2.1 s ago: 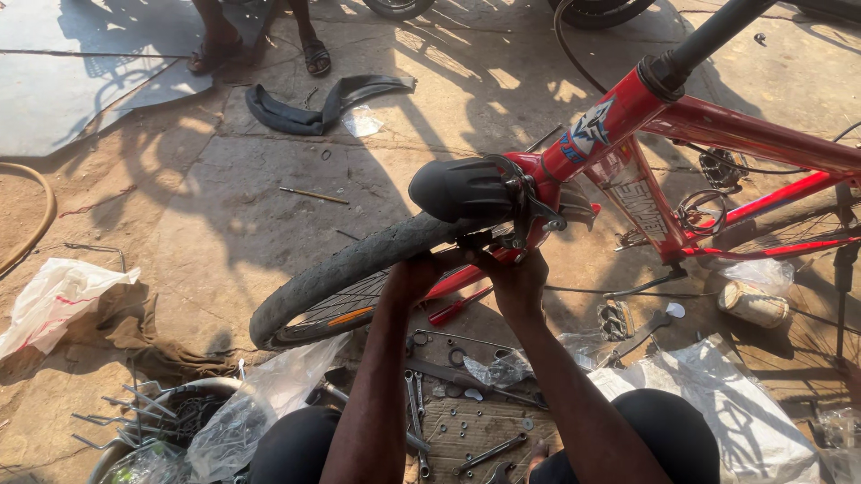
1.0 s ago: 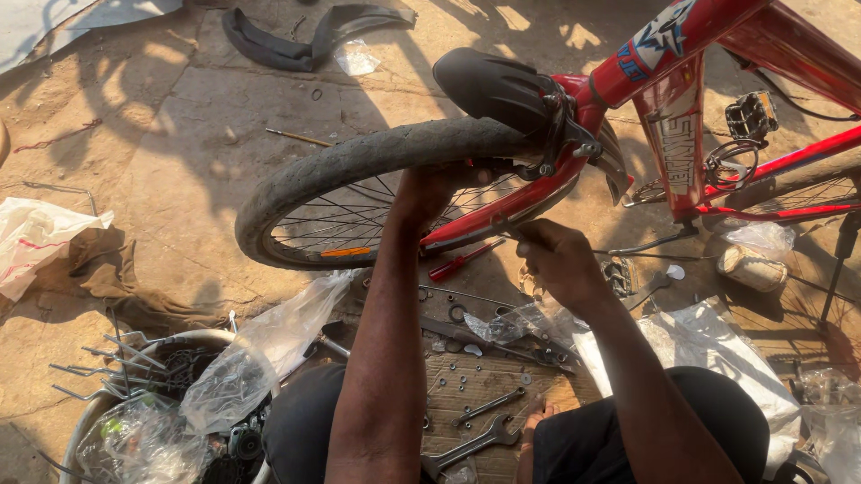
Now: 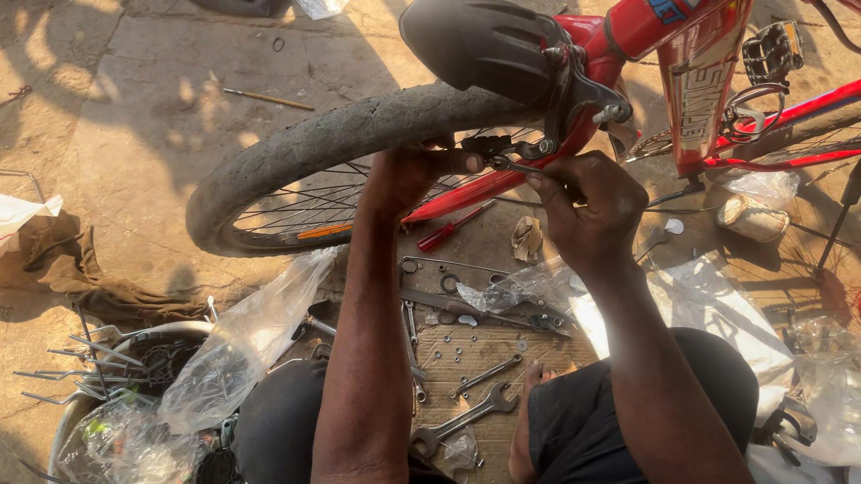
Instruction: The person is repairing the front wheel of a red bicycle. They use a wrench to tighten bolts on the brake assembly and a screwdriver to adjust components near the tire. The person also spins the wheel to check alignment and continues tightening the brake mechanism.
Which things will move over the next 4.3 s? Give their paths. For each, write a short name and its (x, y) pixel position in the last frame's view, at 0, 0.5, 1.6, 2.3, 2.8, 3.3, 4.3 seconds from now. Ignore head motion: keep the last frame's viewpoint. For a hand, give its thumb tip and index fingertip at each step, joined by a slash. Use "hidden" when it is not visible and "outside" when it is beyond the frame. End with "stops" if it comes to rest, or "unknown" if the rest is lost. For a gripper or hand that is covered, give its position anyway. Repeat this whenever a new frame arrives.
red bicycle: (585, 67) (583, 68) (582, 68) (592, 70) (602, 68) (603, 86) (584, 88)
small steel wrench: (522, 168) (508, 165) (500, 165) hidden hidden (454, 300) (454, 300)
red-handled screwdriver: (449, 230) (449, 230) (449, 230) (449, 230) hidden hidden (593, 253)
left hand: (481, 168)/(446, 161) (479, 170)/(448, 160) (475, 165)/(447, 153) (497, 182)/(464, 113) (494, 185)/(474, 130) (472, 195)/(457, 167) (497, 194)/(490, 176)
right hand: (538, 175)/(550, 174) (524, 172)/(539, 172) (520, 171)/(528, 181) (530, 228)/(530, 232) (436, 260)/(443, 252) (446, 259)/(454, 245) (628, 300)/(632, 260)

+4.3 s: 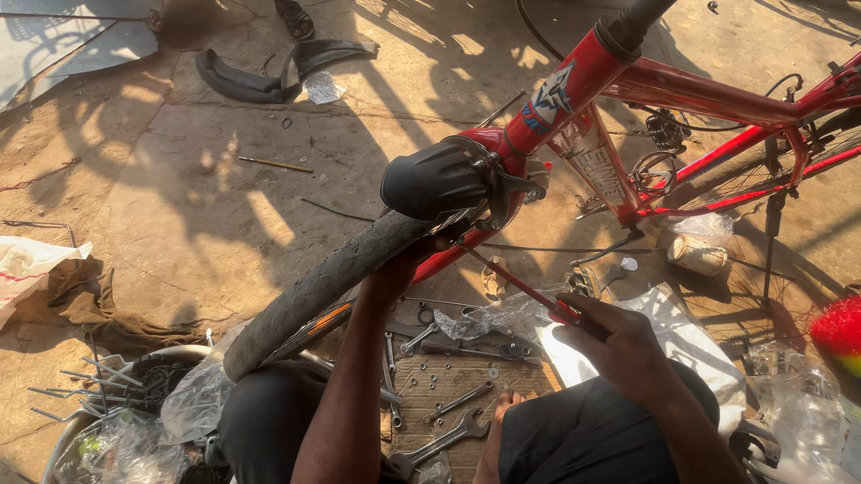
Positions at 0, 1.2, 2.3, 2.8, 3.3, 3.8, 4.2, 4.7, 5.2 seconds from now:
red bicycle: (511, 155) (505, 148) (501, 146) (514, 150) (505, 148) (555, 152) (580, 160) (596, 151) (585, 140)
red-handled screwdriver: (531, 292) (531, 264) (552, 258) (509, 236) (501, 232) (531, 279) hidden hidden hidden
left hand: (444, 242)/(440, 227) (441, 254)/(433, 225) (448, 251)/(425, 231) (428, 250)/(427, 232) (421, 248)/(422, 240) (515, 264)/(454, 199) (478, 237)/(442, 204) (462, 220)/(422, 189) (477, 223)/(433, 186)
right hand: (559, 334)/(565, 298) (557, 285)/(558, 256) (502, 278)/(531, 232) (448, 236)/(495, 212) (442, 236)/(489, 215) (524, 254)/(525, 236) (575, 240)/(574, 218) (572, 253)/(577, 235) (561, 248)/(568, 222)

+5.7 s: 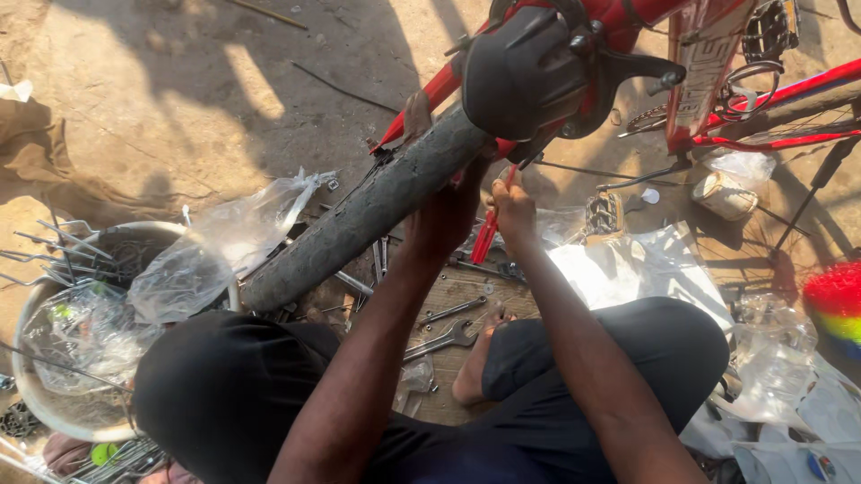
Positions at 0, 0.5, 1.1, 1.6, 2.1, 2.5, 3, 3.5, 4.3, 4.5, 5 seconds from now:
red bicycle: (599, 34) (549, 141) (545, 150) (519, 133) (511, 129) (545, 137) (554, 143) (542, 122) stops
red-handled screwdriver: (490, 226) (401, 362) stops
long steel ring spanner: hidden hidden hidden hidden hidden (417, 314) (409, 296) (468, 263) (473, 249) (477, 260) (401, 366)
left hand: (498, 152)/(452, 107) (442, 268)/(432, 240) (445, 246)/(401, 225) (399, 181)/(408, 171) (395, 174)/(396, 170) (441, 251)/(412, 238) (351, 287)/(310, 259) (422, 261)/(378, 240) (414, 277)/(383, 234) (422, 284)/(393, 227) (427, 293)/(391, 229)
right hand: (500, 182)/(494, 193) (534, 163)/(502, 148) (514, 184)/(485, 168) (348, 341)/(361, 318) (381, 332)/(383, 327) (421, 352)/(416, 340) (435, 317)/(436, 303) (478, 247)/(467, 254) (473, 241)/(464, 241) (462, 257)/(455, 265) (419, 277)/(393, 290)

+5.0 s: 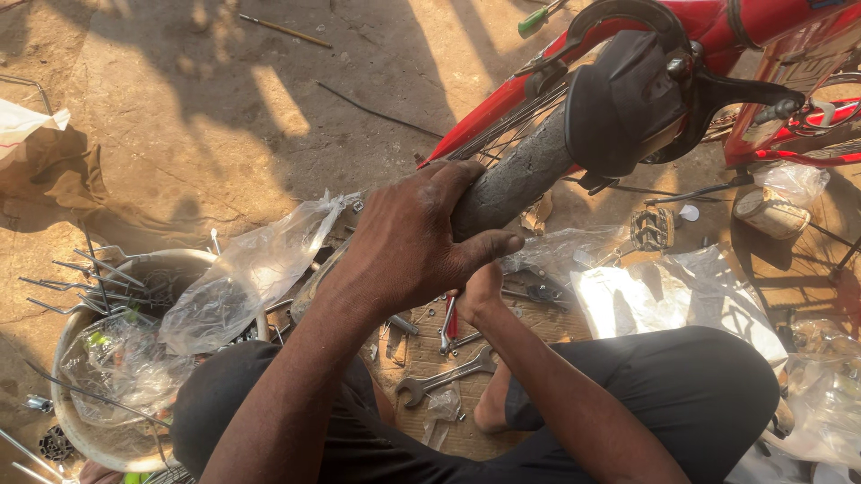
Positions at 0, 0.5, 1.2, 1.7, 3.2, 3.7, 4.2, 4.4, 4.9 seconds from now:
long steel ring spanner: (449, 317) hidden hidden hidden (556, 257) hidden hidden hidden hidden
left hand: (519, 252)/(474, 175) (521, 257)/(476, 180) (507, 267)/(476, 179) (497, 266)/(480, 190) (531, 237)/(493, 178) (531, 250)/(497, 183) (508, 299)/(516, 276) (487, 296)/(487, 287) (457, 254)/(452, 249)
right hand: (476, 227)/(446, 240) (450, 241)/(424, 237) (436, 246)/(416, 242) (422, 253)/(405, 249) (549, 244)/(542, 233) (521, 214)/(485, 201) (492, 233)/(480, 224) (504, 212)/(501, 201) (504, 213)/(501, 204)

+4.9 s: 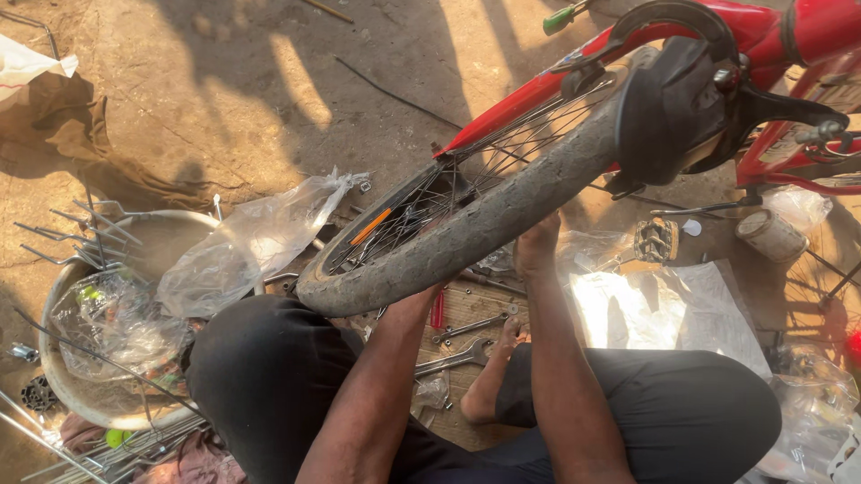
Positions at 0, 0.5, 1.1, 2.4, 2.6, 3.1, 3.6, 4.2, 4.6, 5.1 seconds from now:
white woven sack: (666, 312) (666, 312) (666, 312) (666, 312) (666, 312) (666, 312) (695, 354) (728, 357) (685, 330) (685, 330)
left hand: (459, 242)/(454, 237) (474, 254)/(466, 245) (489, 261)/(481, 253) (506, 325)/(507, 317) (567, 304)/(567, 288) (841, 372)/(822, 361) (737, 322)/(727, 318) (725, 369)/(717, 354) (697, 395)/(693, 376) (703, 429)/(700, 412)
right hand: (511, 207)/(509, 198) (504, 217)/(513, 190) (557, 220)/(560, 206) (540, 260)/(533, 231) (586, 245)/(582, 217) (768, 334)/(779, 315) (671, 381)/(681, 381) (677, 368)/(699, 371) (596, 371)/(609, 363) outside

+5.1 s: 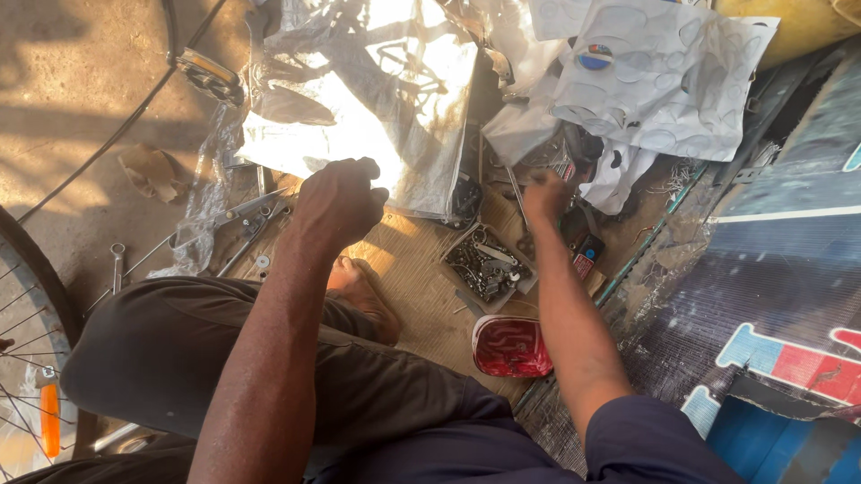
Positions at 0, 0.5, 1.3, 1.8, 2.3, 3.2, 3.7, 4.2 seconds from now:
red bicycle: (30, 343) (30, 343) outside outside outside stops
left hand: (383, 192)/(373, 178) (371, 160)/(364, 150) outside outside (91, 365)/(71, 356) (128, 328)/(75, 321) (125, 324)/(89, 312) (105, 338)/(61, 327)
right hand: (528, 181)/(529, 173) (519, 207)/(535, 185) (164, 161)/(120, 143) (132, 258)/(122, 261) (62, 209)/(52, 217) (87, 208)/(84, 213) (83, 241)/(80, 244) (77, 309)/(73, 311)

